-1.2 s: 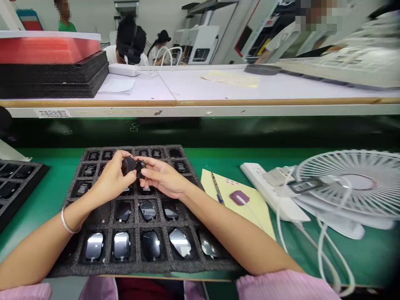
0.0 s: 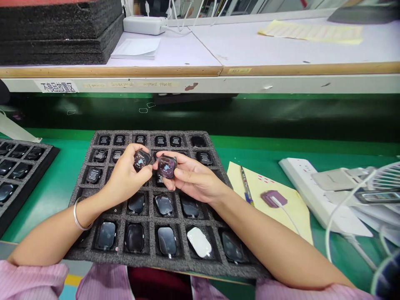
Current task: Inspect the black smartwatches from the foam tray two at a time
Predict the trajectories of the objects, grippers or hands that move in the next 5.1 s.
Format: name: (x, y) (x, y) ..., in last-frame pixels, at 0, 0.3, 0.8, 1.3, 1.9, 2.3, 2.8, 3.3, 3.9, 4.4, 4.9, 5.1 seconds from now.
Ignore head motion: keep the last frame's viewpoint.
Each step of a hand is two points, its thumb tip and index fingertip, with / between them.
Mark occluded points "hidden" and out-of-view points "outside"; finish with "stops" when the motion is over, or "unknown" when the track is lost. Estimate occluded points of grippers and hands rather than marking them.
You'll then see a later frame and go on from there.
black smartwatch: (142, 160) (142, 161) (143, 162) (144, 163) (144, 163) (145, 164) (143, 160) (148, 160) stops
black smartwatch: (166, 167) (167, 170) (169, 169) (170, 169) (171, 170) (171, 171) (169, 163) (169, 158) (169, 161) stops
left hand: (149, 167)/(146, 153) (148, 168)/(145, 154) (151, 169)/(147, 154) (154, 170)/(149, 155) (151, 172)/(148, 157) (152, 172)/(149, 158) (157, 167)/(148, 154) (157, 151)/(148, 149) (156, 156)/(151, 146) (156, 169)/(152, 152) (161, 168)/(151, 154) (161, 167)/(151, 154)
right hand: (173, 173)/(158, 155) (175, 175)/(158, 157) (176, 175)/(160, 156) (177, 175)/(159, 157) (179, 175)/(161, 158) (178, 177)/(159, 158) (173, 166)/(159, 150) (171, 155)/(164, 146) (166, 168)/(162, 151) stops

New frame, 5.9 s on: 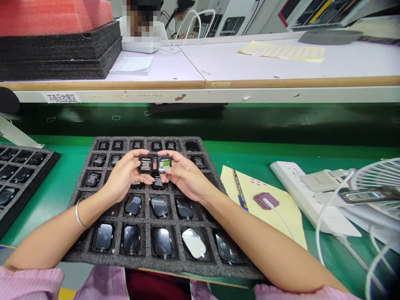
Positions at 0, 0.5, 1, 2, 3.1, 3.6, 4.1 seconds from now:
black smartwatch: (146, 164) (146, 165) (146, 165) (147, 167) (168, 251) (151, 246) (152, 215)
black smartwatch: (164, 165) (164, 165) (165, 165) (165, 165) (159, 162) (170, 200) (209, 262)
left hand: (144, 162)/(147, 153) (151, 169)/(146, 157) (150, 162)/(146, 155) (150, 168)/(147, 157) outside/(200, 213) unknown
right hand: (162, 171)/(158, 155) (162, 172)/(158, 156) (159, 172)/(159, 156) (163, 173)/(158, 158) (156, 175)/(156, 152) (160, 217)/(159, 184) (193, 292)/(191, 242)

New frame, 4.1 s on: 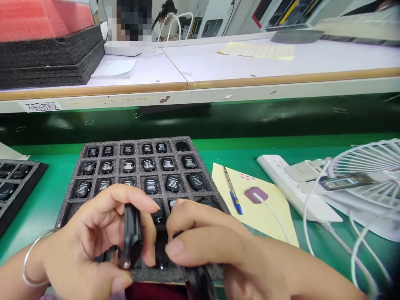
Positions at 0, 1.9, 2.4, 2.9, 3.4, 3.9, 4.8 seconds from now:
black smartwatch: (131, 236) hidden hidden (126, 180) (130, 165) (134, 165) (139, 170)
black smartwatch: (197, 279) (210, 220) (168, 180) (206, 206) (152, 168) (155, 166) (158, 169)

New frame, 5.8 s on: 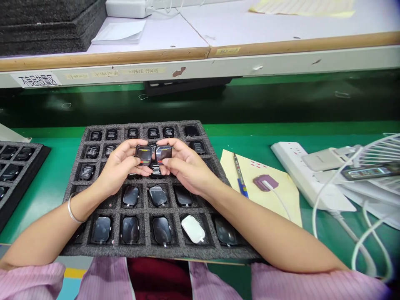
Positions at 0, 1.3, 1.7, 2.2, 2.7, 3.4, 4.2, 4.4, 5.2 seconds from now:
black smartwatch: (144, 154) (140, 147) (134, 144) (143, 144) (140, 140) (139, 128) (138, 133) (140, 134) (140, 136)
black smartwatch: (164, 153) (162, 150) (164, 147) (165, 155) (166, 147) (166, 131) (162, 133) stops
left hand: (143, 161)/(144, 145) (139, 157)/(140, 132) (134, 154)/(136, 131) (140, 153)/(142, 132) (140, 147)/(140, 122) (145, 142)/(139, 106) (153, 143)/(140, 117) (151, 146)/(140, 118) (152, 144)/(142, 123)
right hand: (162, 163)/(158, 145) (164, 157)/(159, 139) (168, 151)/(162, 136) (169, 156)/(160, 141) (181, 128)/(161, 133) (187, 106)/(159, 113) (157, 144)/(156, 119) (161, 148)/(156, 120) (163, 148)/(158, 124)

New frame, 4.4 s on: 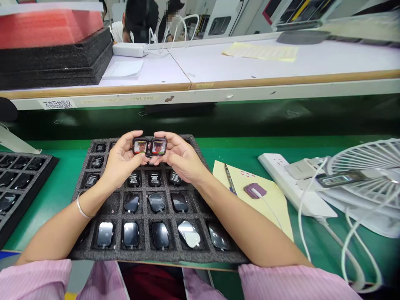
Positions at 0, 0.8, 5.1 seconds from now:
black smartwatch: (159, 147) (159, 148) (147, 171)
right hand: (158, 158)/(154, 136) (160, 158)/(155, 138) (153, 153)/(141, 160)

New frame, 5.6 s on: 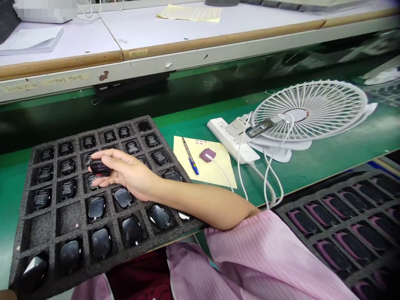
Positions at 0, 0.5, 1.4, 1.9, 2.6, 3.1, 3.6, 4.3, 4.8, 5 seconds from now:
black smartwatch: (100, 167) (109, 159) (104, 162) (107, 161) (108, 166) (108, 165) (107, 168) (107, 165) stops
right hand: (97, 158)/(92, 158) (109, 143)/(100, 151) (103, 176)/(100, 152) (111, 175)/(103, 151) (102, 172)/(101, 155) (109, 174)/(101, 154) (100, 171)/(99, 159) (103, 176)/(99, 155) stops

